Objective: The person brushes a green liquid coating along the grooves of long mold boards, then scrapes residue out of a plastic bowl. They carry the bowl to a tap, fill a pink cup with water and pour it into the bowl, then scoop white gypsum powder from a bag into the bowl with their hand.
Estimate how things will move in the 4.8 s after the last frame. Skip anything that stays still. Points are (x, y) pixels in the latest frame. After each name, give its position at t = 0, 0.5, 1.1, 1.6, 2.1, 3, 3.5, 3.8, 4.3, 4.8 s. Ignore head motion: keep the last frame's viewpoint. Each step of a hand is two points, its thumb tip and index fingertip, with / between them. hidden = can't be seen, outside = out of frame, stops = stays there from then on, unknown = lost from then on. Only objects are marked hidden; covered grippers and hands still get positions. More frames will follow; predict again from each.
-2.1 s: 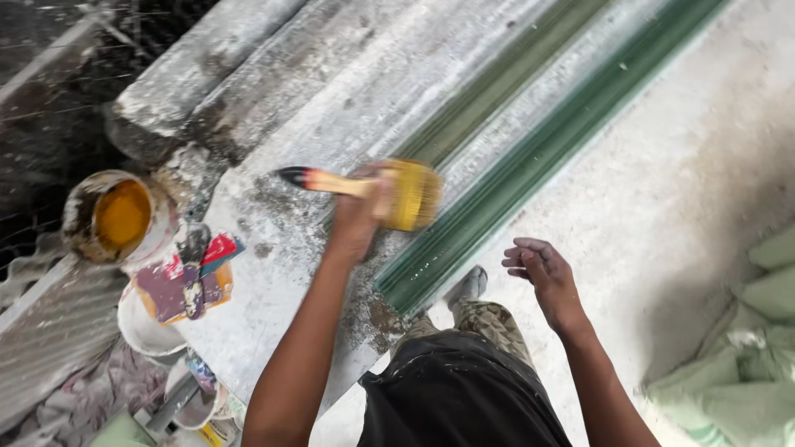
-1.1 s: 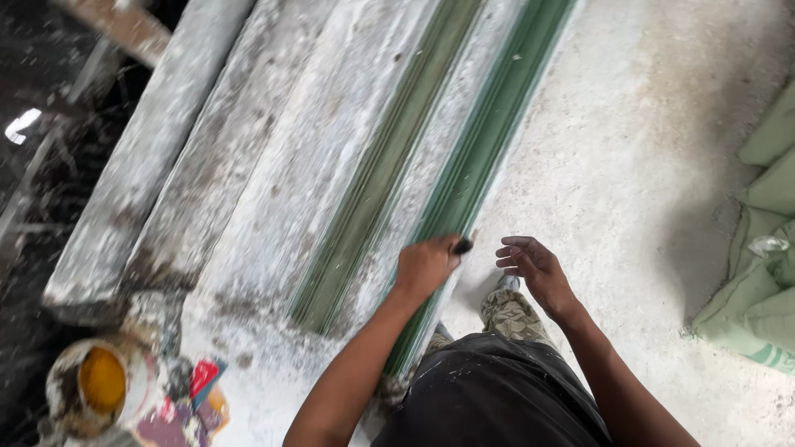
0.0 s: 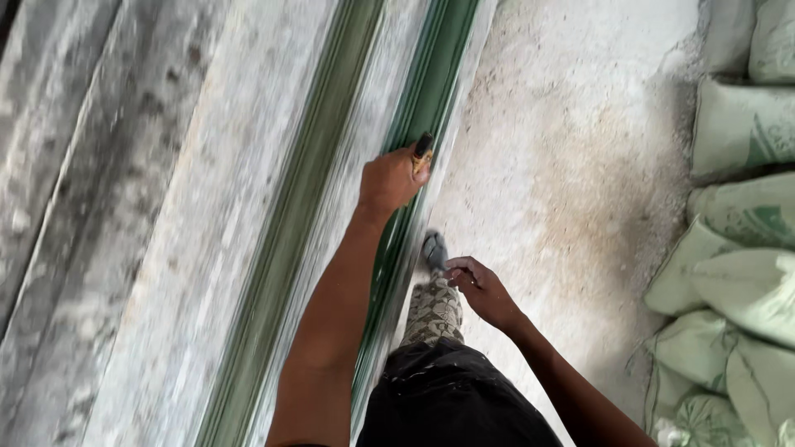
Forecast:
paintbrush with yellow bristles: (421, 158) (471, 21) outside outside (377, 180) outside outside outside outside (306, 435)
left hand: (425, 166)/(420, 156) (476, 23)/(465, 18) outside outside (383, 179)/(361, 170) outside outside outside outside (304, 426)/(303, 420)
right hand: (454, 272)/(446, 264) (509, 106)/(497, 109) outside outside (400, 24)/(384, 17) (289, 426)/(282, 433) outside outside outside (454, 371)/(443, 366)

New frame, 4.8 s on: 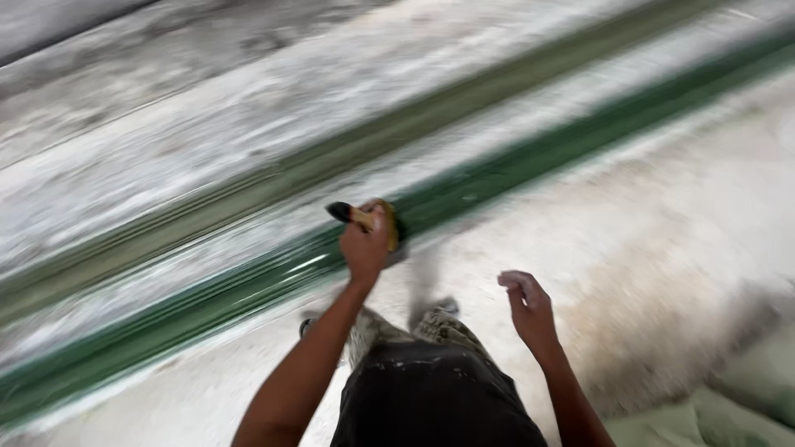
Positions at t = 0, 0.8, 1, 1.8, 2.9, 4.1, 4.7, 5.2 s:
paintbrush with yellow bristles: (370, 220) (671, 93) (723, 73) outside (506, 91) (43, 312) (17, 286) (212, 190)
left hand: (380, 211)/(374, 211) (688, 88)/(675, 78) (743, 65)/(731, 55) outside (514, 102)/(494, 73) (55, 319)/(24, 299) (26, 295)/(32, 296) (220, 198)/(224, 191)
right hand: (513, 284)/(505, 276) (736, 188)/(723, 181) (766, 158)/(751, 156) outside (579, 106)/(568, 109) (207, 283)/(209, 276) (287, 248)/(296, 232) (302, 252)/(305, 237)

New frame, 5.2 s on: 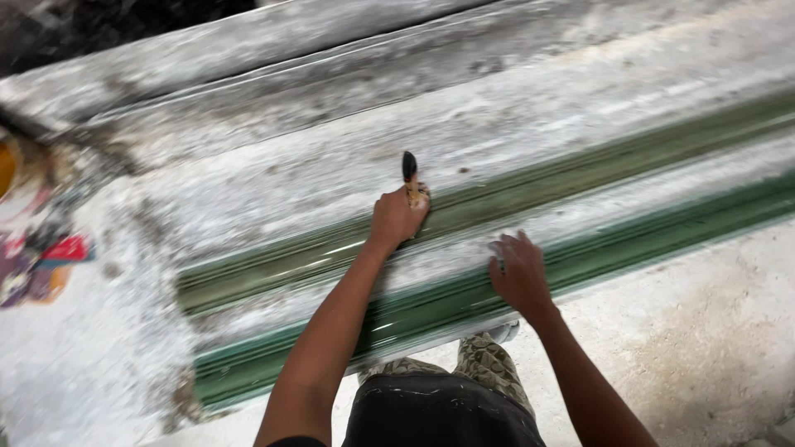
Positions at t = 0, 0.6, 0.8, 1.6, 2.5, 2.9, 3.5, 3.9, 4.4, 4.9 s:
paintbrush with yellow bristles: (414, 186) (654, 119) (730, 97) outside outside outside outside outside outside (557, 176)
left hand: (425, 196)/(421, 188) (627, 131)/(613, 123) (695, 113)/(677, 110) outside outside outside outside outside (747, 108)/(722, 112) (528, 170)/(513, 182)
right hand: (492, 258)/(493, 243) (718, 243)/(713, 231) (768, 223)/(761, 212) outside outside outside outside outside outside (646, 196)/(646, 205)

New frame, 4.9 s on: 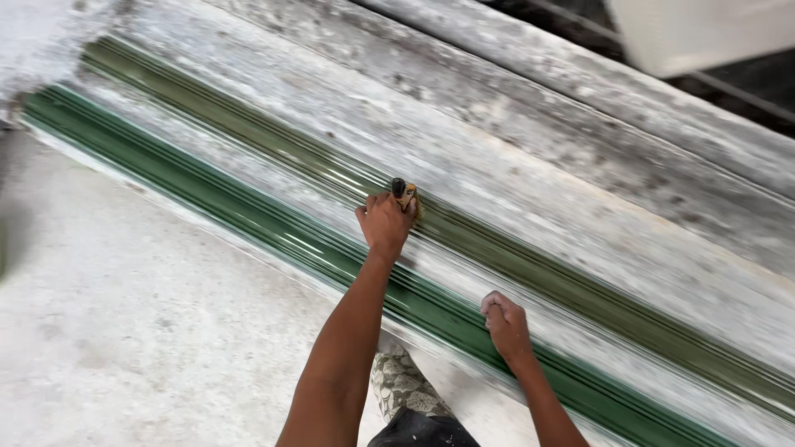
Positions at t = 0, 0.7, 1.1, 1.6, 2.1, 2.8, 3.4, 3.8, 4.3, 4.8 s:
paintbrush with yellow bristles: (406, 197) (129, 52) (55, 13) outside outside outside stops
plaster-coated brown plastic bowl: hidden outside outside outside outside (103, 23) outside outside outside outside
small black rectangular plastic scoop: hidden hidden hidden (107, 26) (107, 26) (107, 26) outside (22, 48) outside (12, 23)
left hand: (415, 201)/(400, 204) (175, 82)/(166, 94) (121, 60)/(117, 72) outside outside (105, 40)/(115, 55) outside outside outside outside
right hand: (492, 306)/(486, 314) (226, 150)/(229, 153) (142, 115)/(149, 127) (123, 89)/(121, 102) (105, 69)/(101, 88) (112, 99)/(98, 95) outside (4, 70)/(34, 72) outside (29, 3)/(76, 29)

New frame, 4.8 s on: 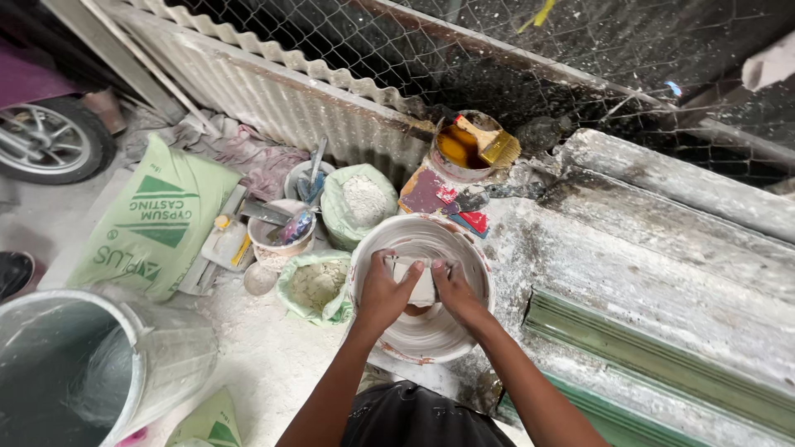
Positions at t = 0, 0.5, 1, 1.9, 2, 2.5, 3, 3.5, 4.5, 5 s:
small black rectangular plastic scoop: (415, 281) (426, 279) (433, 267) (441, 274) (442, 268) (444, 268) (450, 268) (445, 263) (508, 241) (481, 220)
left hand: (418, 267)/(393, 253) (419, 260)/(418, 248) (436, 263)/(414, 240) (422, 250)/(416, 237) (420, 247)/(403, 230) (439, 260)/(427, 231) (420, 241)/(419, 226) (437, 277)/(438, 240) (417, 240)/(413, 247) (379, 251)/(373, 239)
right hand: (437, 262)/(442, 261) (452, 262)/(427, 260) (462, 260)/(430, 268) (434, 301)/(461, 258) (435, 303)/(466, 262) (441, 304)/(468, 269) (449, 291)/(476, 261) (481, 263)/(471, 260) (531, 243)/(527, 237) (490, 220)/(470, 226)

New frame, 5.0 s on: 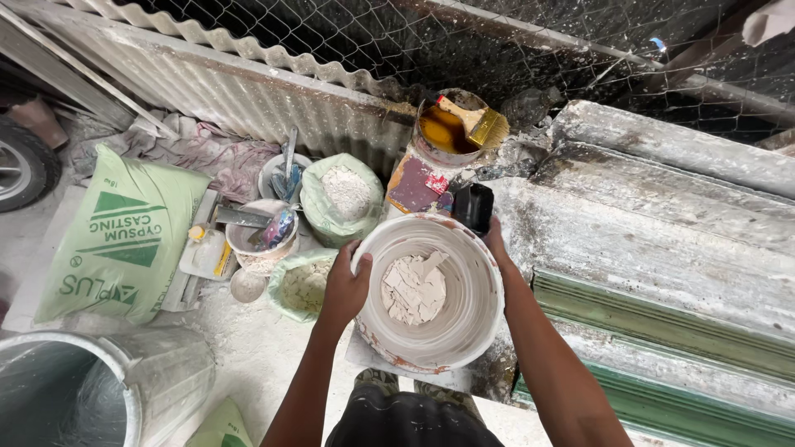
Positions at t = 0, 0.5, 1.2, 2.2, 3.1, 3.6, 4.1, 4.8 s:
plaster-coated brown plastic bowl: (426, 293) (435, 295) (429, 290) (431, 291) (445, 286) (465, 314) (483, 328) (476, 336)
left hand: (368, 255)/(360, 241) (412, 261)/(388, 233) (381, 288)/(372, 252) (399, 279)/(399, 246) (378, 269)/(386, 261) (420, 275)/(428, 258) (425, 298)/(439, 283) (426, 307)/(438, 291)
right hand: (480, 203)/(458, 210) (477, 271)/(481, 251) (474, 254)/(480, 243) (481, 257)/(488, 231) (495, 301)/(479, 285) (511, 293)/(493, 272) (533, 316)/(517, 287) (517, 298)/(501, 271)

